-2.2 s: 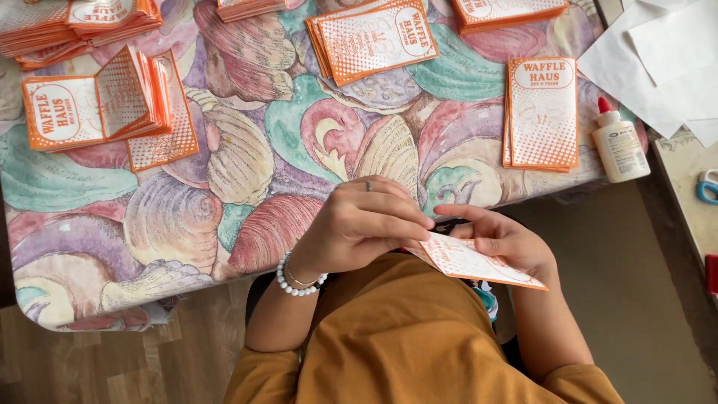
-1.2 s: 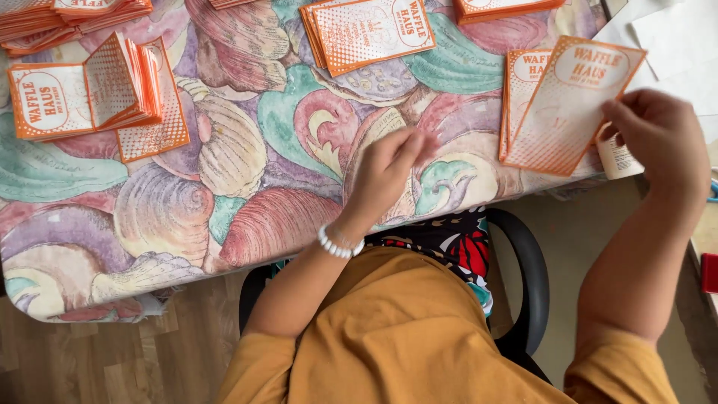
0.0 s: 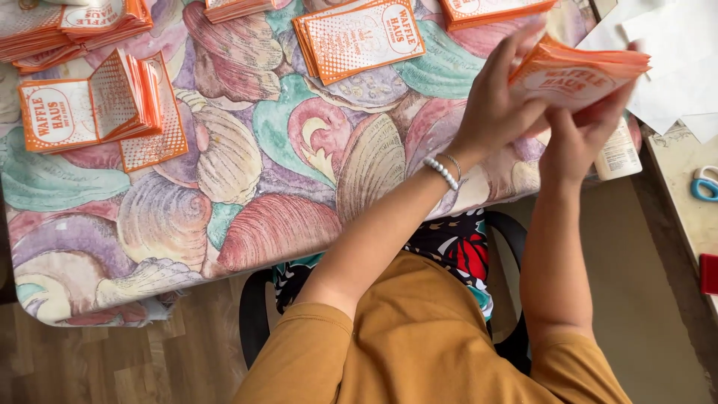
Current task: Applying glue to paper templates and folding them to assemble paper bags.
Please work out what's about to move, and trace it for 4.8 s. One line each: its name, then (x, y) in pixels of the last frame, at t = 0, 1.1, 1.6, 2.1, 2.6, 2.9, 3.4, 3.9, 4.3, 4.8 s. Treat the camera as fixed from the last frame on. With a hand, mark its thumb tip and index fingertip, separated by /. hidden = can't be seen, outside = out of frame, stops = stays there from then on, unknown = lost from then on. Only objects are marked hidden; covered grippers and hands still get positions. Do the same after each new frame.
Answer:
small stack of orange and white paper bags: (572, 76) (575, 75) (536, 15) outside outside outside outside outside outside outside
thick stack of orange and white paper bags: (496, 10) (496, 10) (496, 10) (496, 10) (496, 10) outside outside outside outside (526, 11)
left hand: (546, 95)/(541, 24) (512, 117)/(497, 55) (406, 48)/(413, 72) outside outside (438, 1)/outside outside (440, 6)/outside (457, 6)/(482, 1) (457, 35)/(492, 15)
right hand: (551, 102)/(638, 50) (571, 127)/(577, 120) (560, 103)/(538, 84) (547, 22)/(568, 5) (568, 34)/(590, 20) (573, 33)/(596, 20) (591, 31)/(616, 16) (599, 28)/(625, 16) (603, 32)/(634, 17) (604, 38)/(634, 26)

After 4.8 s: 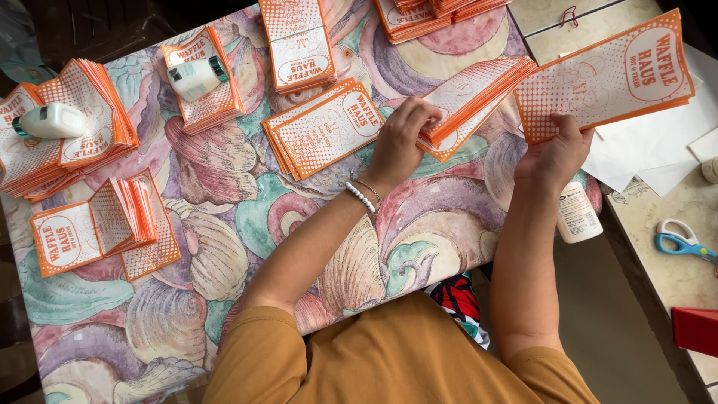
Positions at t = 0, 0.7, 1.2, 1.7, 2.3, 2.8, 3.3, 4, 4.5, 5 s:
small stack of orange and white paper bags: (604, 76) (511, 97) (472, 113) (484, 115) (498, 108) hidden hidden hidden hidden hidden
thick stack of orange and white paper bags: (473, 103) (449, 107) (449, 120) (472, 110) (502, 105) (464, 73) (454, 66) (457, 60) (443, 65) (442, 76)
left hand: (413, 130)/(439, 120) (428, 133)/(419, 86) (437, 103)/(440, 64) (459, 128)/(450, 122) (455, 141)/(462, 115) (442, 76)/(434, 27) (427, 118)/(434, 26) (426, 114)/(433, 25) (430, 114)/(431, 34) (338, 126)/(331, 92)
right hand: (552, 119)/(578, 105) (520, 127)/(522, 131) (470, 143)/(471, 114) (465, 140)/(496, 117) (476, 162)/(498, 121) (497, 77)/(512, 54) (481, 45)/(517, 37) (488, 88)/(506, 12) (444, 70)/(442, 42) (447, 56)/(454, 24)

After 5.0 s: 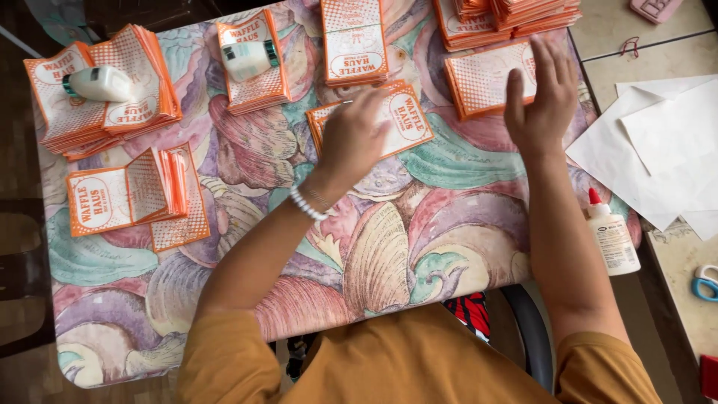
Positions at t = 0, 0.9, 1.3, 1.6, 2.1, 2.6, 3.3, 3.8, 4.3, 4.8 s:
thin stack of Waffle Haus templates: (376, 121) (396, 241) (357, 278) (361, 250) (359, 246) (419, 232) (437, 218) (467, 209) hidden hidden
Waffle Haus paper template: hidden hidden hidden (290, 263) (274, 255) stops
Waffle Haus paper template: hidden hidden hidden hidden hidden (352, 237) (335, 239) stops
Waffle Haus paper template: hidden hidden hidden hidden hidden hidden (406, 231) (434, 220) (441, 242) (458, 231)
Waffle Haus paper template: hidden hidden (384, 256) (376, 235) (376, 233) (435, 221) (450, 206) (477, 199) (520, 197) (519, 201)
left hand: (388, 124)/(389, 89) (381, 302)/(359, 252) (334, 281)/(326, 266) (281, 287)/(240, 259) (274, 289)/(284, 259) (346, 299)/(352, 269) (374, 303)/(385, 274) (396, 301)/(407, 270) (452, 302)/(464, 273) (467, 293)/(475, 257)
right hand: (517, 69)/(530, 37) (413, 225)/(436, 195) (380, 253)/(391, 240) (377, 232)/(388, 226) (383, 225)/(393, 220) (442, 216)/(445, 203) (465, 202)/(474, 205) (490, 197)/(505, 205) (527, 196)/(544, 191) (542, 220)/(573, 206)

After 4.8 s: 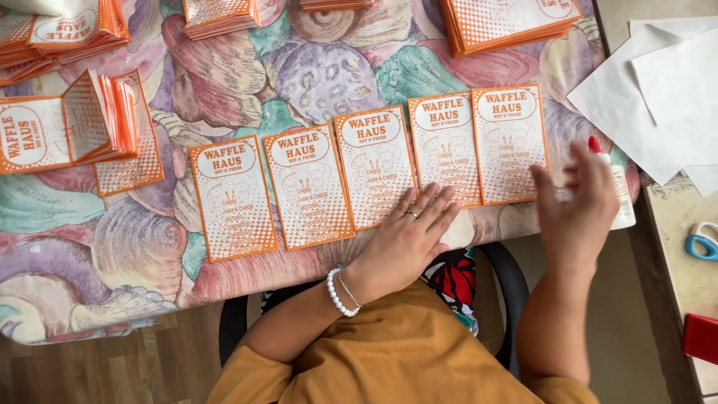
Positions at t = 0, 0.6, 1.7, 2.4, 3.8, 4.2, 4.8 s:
Waffle Haus paper template: (510, 144) (506, 144) (490, 156) (487, 156) (471, 163) (475, 157) (478, 161)
white glue bottle with red cap: (617, 194) (617, 194) (617, 194) (617, 194) (716, 295) (533, 228) (527, 234)
left hand: (448, 245)/(459, 206) (470, 256)/(486, 215) (464, 230)/(473, 201) (434, 245)/(446, 212) (425, 249)/(448, 234) (429, 252)/(457, 235) (430, 254)/(453, 241)
right hand: (535, 165)/(570, 147) (545, 176)/(565, 161) (527, 217)/(521, 180) (531, 180)/(517, 169) outside (518, 230)/(561, 207) (496, 232)/(541, 227)

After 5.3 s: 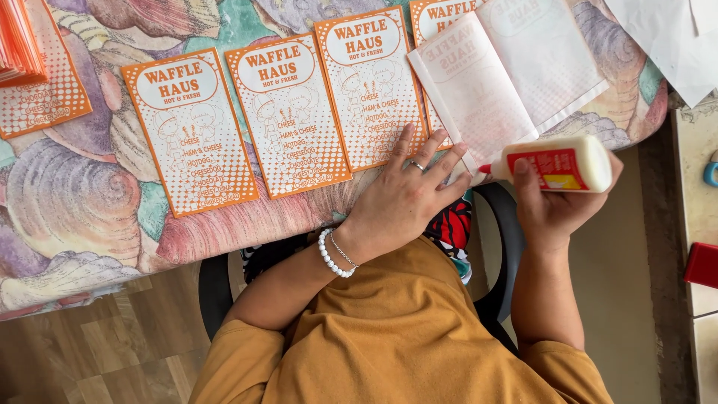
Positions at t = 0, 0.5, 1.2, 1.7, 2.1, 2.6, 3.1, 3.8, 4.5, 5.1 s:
Waffle Haus paper template: (505, 74) (507, 72) (505, 72) (509, 71) (508, 71) (508, 71) (508, 71) (508, 71) (516, 72) (533, 74)
white glue bottle with red cap: (553, 166) (565, 162) (582, 153) (616, 139) (610, 142) (619, 139) (603, 165) (582, 157) (622, 135) (662, 142)
left hand: (444, 193)/(467, 178) (443, 191)/(467, 171) (442, 191)/(466, 169) (443, 188)/(466, 169) (442, 188)/(465, 169) (443, 187)/(464, 169) (445, 188)/(466, 169) (445, 190)/(466, 170) (446, 192)/(470, 171) (484, 151)/(515, 133)
right hand: (527, 159)/(578, 155) (538, 155)/(593, 151) (558, 143)/(626, 139) (596, 133)/(666, 129) (593, 131)/(667, 132) (604, 131)/(688, 141) (584, 156)/(668, 166) (562, 147)/(620, 145) (600, 124)/(680, 129) (637, 127)/(693, 135)

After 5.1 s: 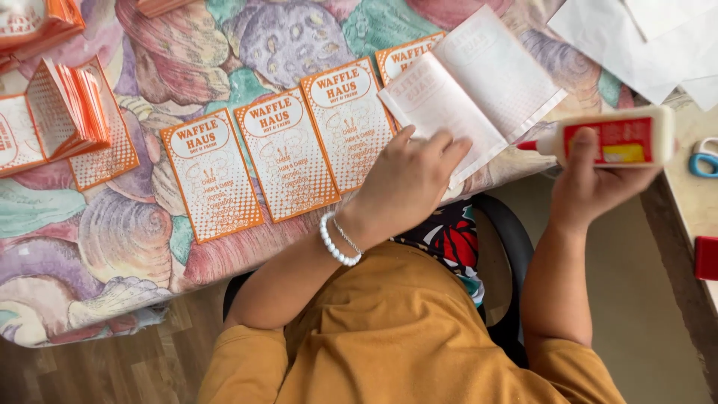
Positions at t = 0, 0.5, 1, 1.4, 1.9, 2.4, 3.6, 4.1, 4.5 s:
Waffle Haus paper template: (471, 97) (474, 106) (527, 56) (494, 90) (480, 89) (473, 89) (478, 87) stops
white glue bottle with red cap: (608, 139) (645, 179) (682, 186) (622, 174) (507, 169) (520, 168) (500, 174) (500, 170) (571, 159)
left hand: (443, 164)/(467, 146) (451, 68)/(451, 14) (474, 23)/(460, 25) (445, 99)/(435, 69) (450, 162)/(435, 41) (444, 161)/(441, 50) (448, 172)/(449, 52) (449, 173)/(450, 52) (443, 167)/(449, 53)
right hand: (593, 129)/(643, 130) (640, 169)/(681, 172) (681, 177)/(704, 184) (610, 167)/(659, 167) (487, 165)/(530, 162) (505, 158)/(552, 156) (480, 165)/(526, 163) (481, 161)/(528, 158) (552, 150)/(621, 156)

